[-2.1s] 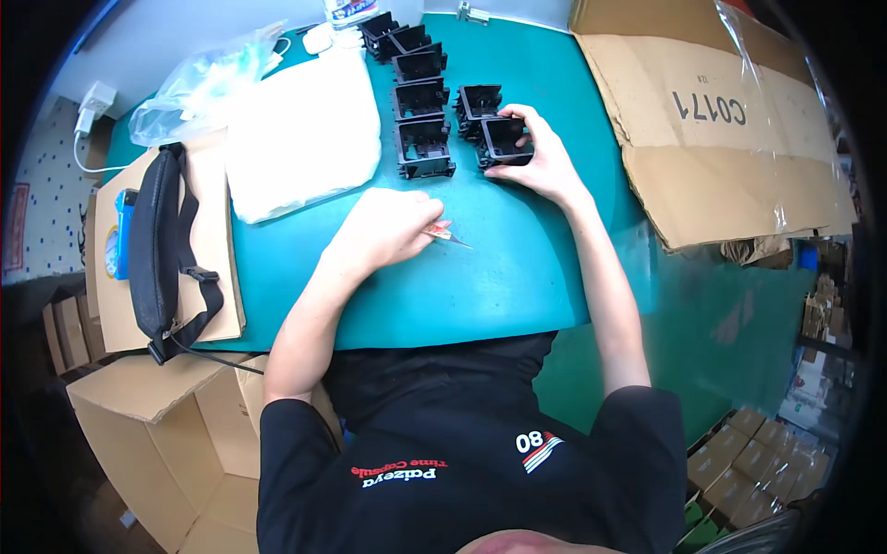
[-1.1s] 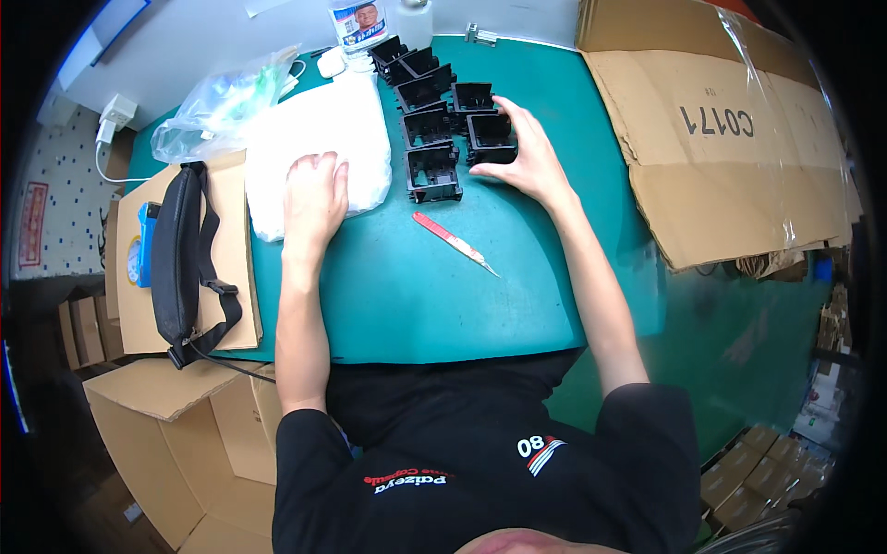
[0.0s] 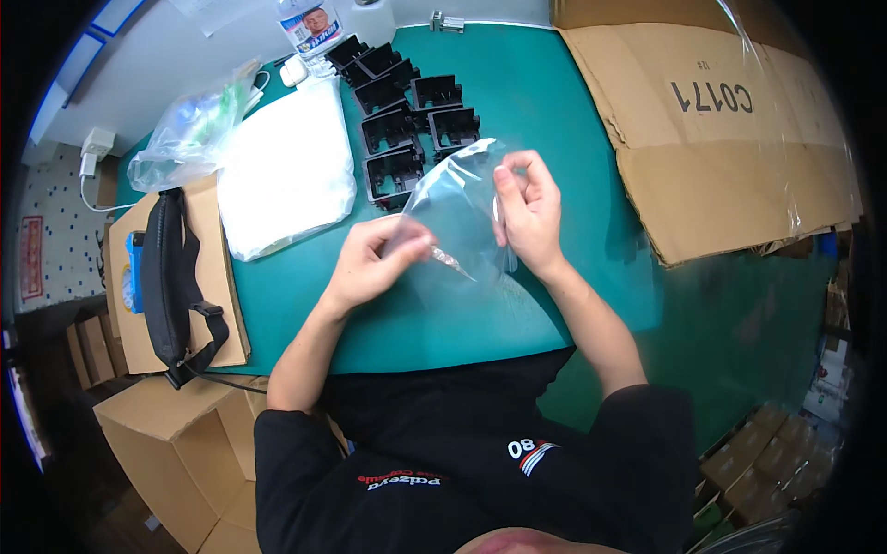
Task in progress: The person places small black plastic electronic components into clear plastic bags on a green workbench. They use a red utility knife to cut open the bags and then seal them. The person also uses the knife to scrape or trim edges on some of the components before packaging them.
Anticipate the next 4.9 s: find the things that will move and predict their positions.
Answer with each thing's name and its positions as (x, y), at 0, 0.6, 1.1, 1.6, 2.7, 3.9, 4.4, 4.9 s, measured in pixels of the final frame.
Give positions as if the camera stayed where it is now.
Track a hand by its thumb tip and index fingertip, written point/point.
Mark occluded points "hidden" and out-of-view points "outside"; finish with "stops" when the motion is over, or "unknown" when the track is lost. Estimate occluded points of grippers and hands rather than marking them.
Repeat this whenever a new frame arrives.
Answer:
black plastic component: (394, 179) (394, 179) (394, 179) (394, 179) (452, 208) (499, 216) (499, 235) (584, 211)
clear plastic bag: (457, 215) (451, 184) (468, 218) (503, 174) (453, 159) (501, 208) (501, 228) (581, 208)
left hand: (425, 245)/(426, 231) (486, 216)/(450, 223) (448, 214)/(432, 226) (427, 238)/(419, 173) (438, 229)/(432, 178) (481, 246)/(469, 218) (474, 224)/(489, 200) (326, 209)/(318, 181)
right hand: (497, 169)/(494, 173) (435, 253)/(453, 207) (473, 208)/(480, 188) (536, 172)/(515, 126) (493, 182)/(495, 148) (511, 234)/(521, 247) (523, 261)/(518, 209) (612, 238)/(608, 200)

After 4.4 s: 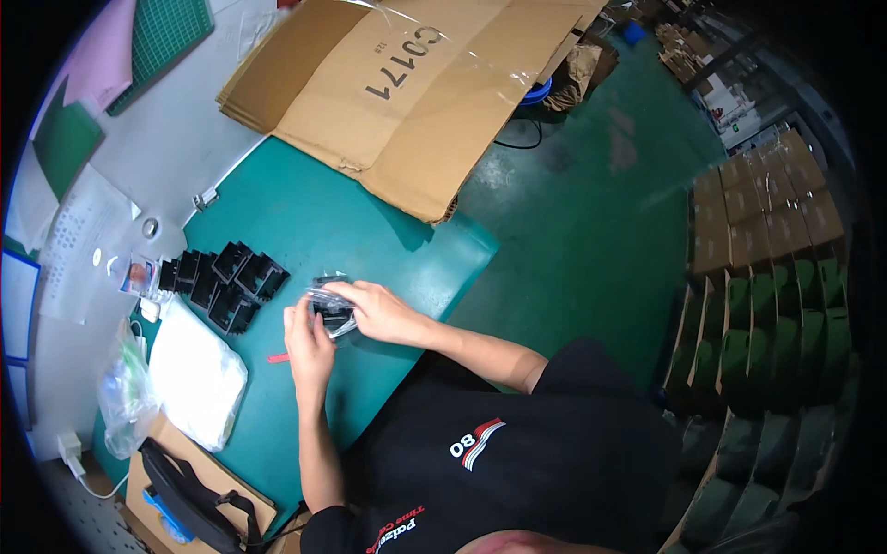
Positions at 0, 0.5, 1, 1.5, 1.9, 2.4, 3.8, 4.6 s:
black plastic component: (334, 307) (374, 238) (351, 243) stops
clear plastic bag: (333, 302) (371, 238) (344, 243) (357, 242) stops
clear plastic bag: hidden hidden hidden hidden (286, 403) (350, 401) (326, 391) (336, 324)
left hand: (314, 316)/(308, 295) (235, 382)/(217, 369) (209, 373)/(196, 370) (227, 348)/(221, 354) (270, 379)/(267, 389) (319, 404)/(327, 404) (306, 387)/(307, 399) (278, 289)/(258, 273)
right hand: (359, 309)/(327, 284) (401, 238)/(380, 216) (365, 237)/(366, 217) (311, 299)/(308, 285) (299, 400)/(269, 356) (316, 376)/(331, 380) (321, 375)/(304, 362) (335, 304)/(323, 309)

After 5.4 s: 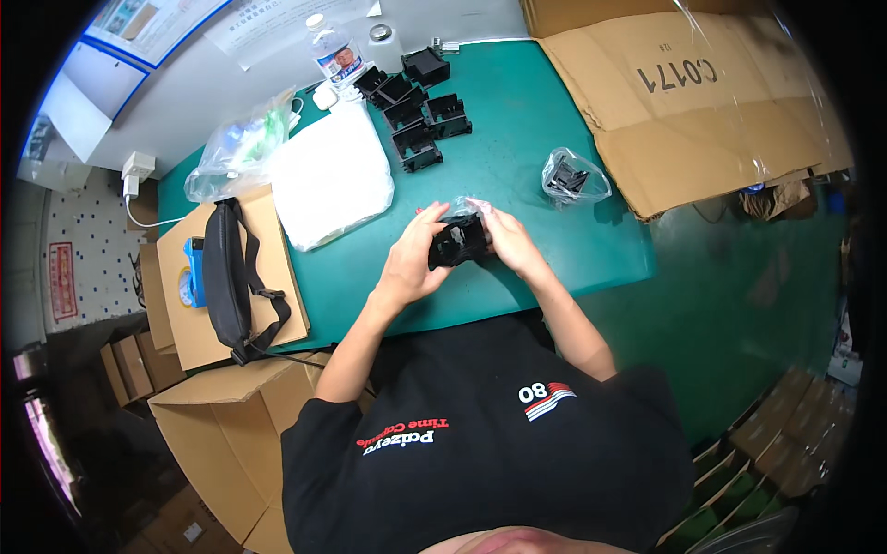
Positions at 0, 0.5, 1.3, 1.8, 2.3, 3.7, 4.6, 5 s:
black plastic component: (459, 241) (453, 237) (437, 222) (418, 197) (471, 218) (494, 217) (561, 213) (561, 213)
clear plastic bag: (464, 213) (453, 197) (435, 197) (420, 181) (471, 208) (493, 213) (564, 211) (564, 211)
left hand: (448, 259)/(444, 226) (452, 253)/(448, 231) (442, 233)/(415, 213) (443, 200)/(408, 194) (460, 229)/(443, 219) (470, 227)/(461, 221) (349, 191)/(340, 179) (353, 195)/(348, 187)
right hand: (482, 206)/(466, 210) (473, 224)/(472, 205) (476, 229)/(482, 224) (440, 265)/(452, 265) (470, 233)/(489, 225) (507, 211)/(518, 217) (600, 203)/(604, 179) (494, 233)/(496, 218)

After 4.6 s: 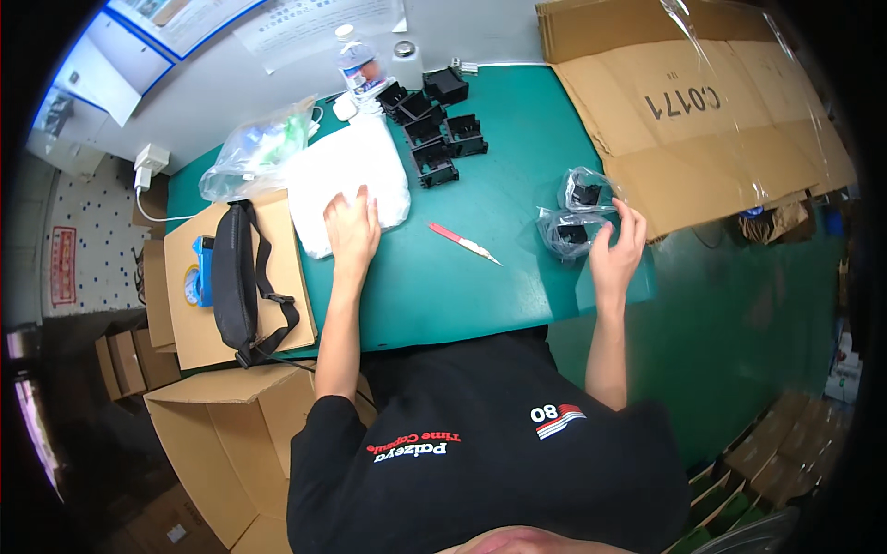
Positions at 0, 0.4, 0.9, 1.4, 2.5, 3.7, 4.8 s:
black plastic component: (434, 163) (434, 163) (434, 163) (434, 163) (434, 163) (455, 197) (450, 251)
clear plastic bag: hidden hidden (450, 319) (446, 289) (446, 261) (488, 236) (460, 239)
left hand: (366, 201)/(358, 189) (371, 205)/(366, 197) (434, 286)/(422, 264) (426, 277)/(417, 292) (418, 265)/(415, 253) (453, 221)/(439, 187) (459, 263)/(433, 240)
right hand: (609, 226)/(613, 202) (508, 250)/(511, 236) (434, 294)/(443, 287) (459, 258)/(467, 247) (480, 258)/(473, 244) (502, 222)/(493, 208) (481, 264)/(486, 255)

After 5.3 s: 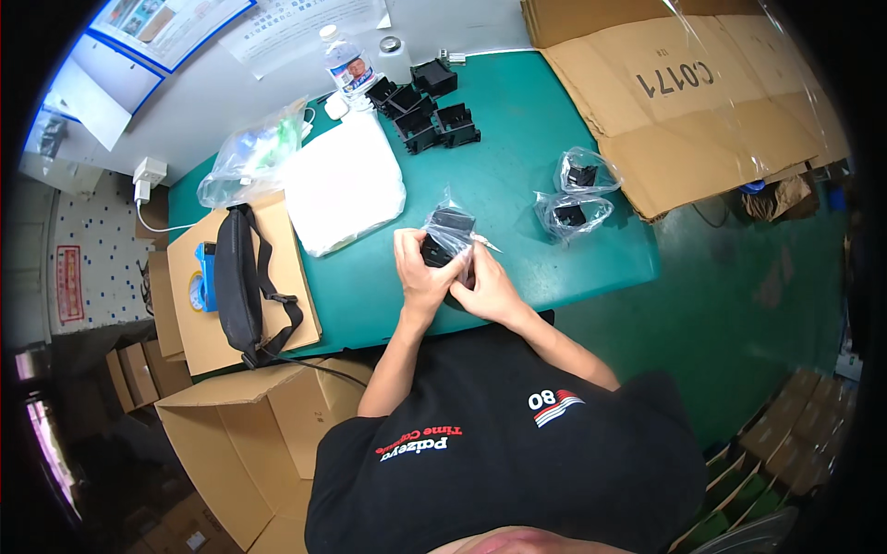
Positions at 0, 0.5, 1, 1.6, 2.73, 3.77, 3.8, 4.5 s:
black plastic component: (446, 238) (477, 232) (484, 215) (504, 174) (535, 183) stops
clear plastic bag: (450, 226) (475, 232) (482, 218) (511, 177) (536, 177) stops
clear plastic bag: hidden hidden hidden hidden hidden (419, 288) (422, 284) (444, 263)
left hand: (459, 246)/(429, 237) (461, 270)/(450, 247) (474, 250)/(459, 223) (489, 173)/(474, 179) (363, 203)/(357, 198) (412, 281)/(405, 290) (417, 279)/(409, 290) (426, 267)/(416, 280)
right hand: (450, 281)/(460, 247) (494, 234)/(501, 232) (501, 217)/(507, 198) (539, 216)/(553, 183) (471, 246)/(472, 232) (425, 288)/(442, 269) (415, 305)/(430, 284) (456, 259)/(461, 247)

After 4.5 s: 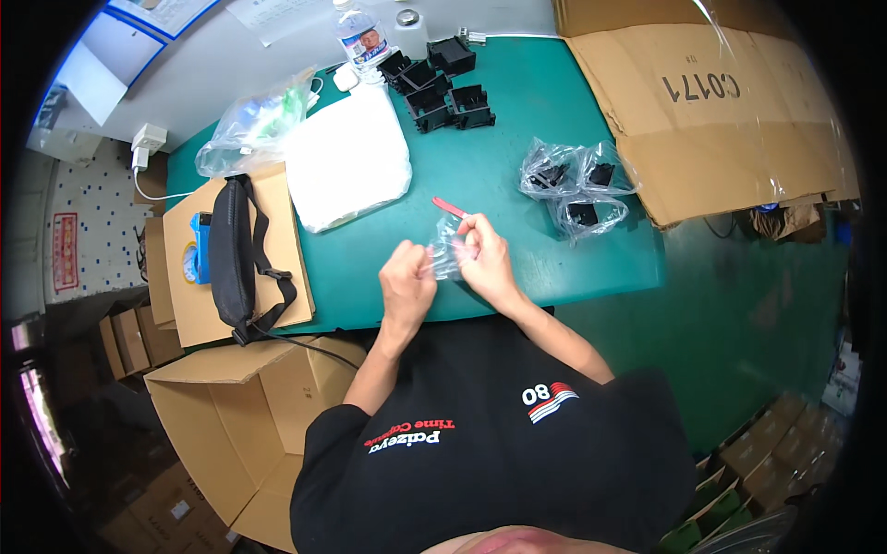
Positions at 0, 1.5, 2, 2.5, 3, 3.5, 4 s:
black plastic component: (471, 108) (486, 237) (456, 255) (433, 221) (477, 220) (510, 215) (533, 225)
clear plastic bag: (446, 249) hidden (461, 224) (438, 211) (481, 214) (509, 216) (530, 228)
left hand: (427, 252)/(415, 265) (472, 260)/(469, 221) (447, 274)/(445, 235) (453, 235)/(415, 220) (455, 225)/(457, 214) (482, 236)/(472, 200) (429, 220)/(429, 196)
right hand: (459, 245)/(464, 234) (494, 221)/(473, 220) (480, 225)/(474, 204) (462, 250)/(467, 236) (486, 229)/(501, 235) (532, 205)/(537, 192) (461, 283)/(461, 262)

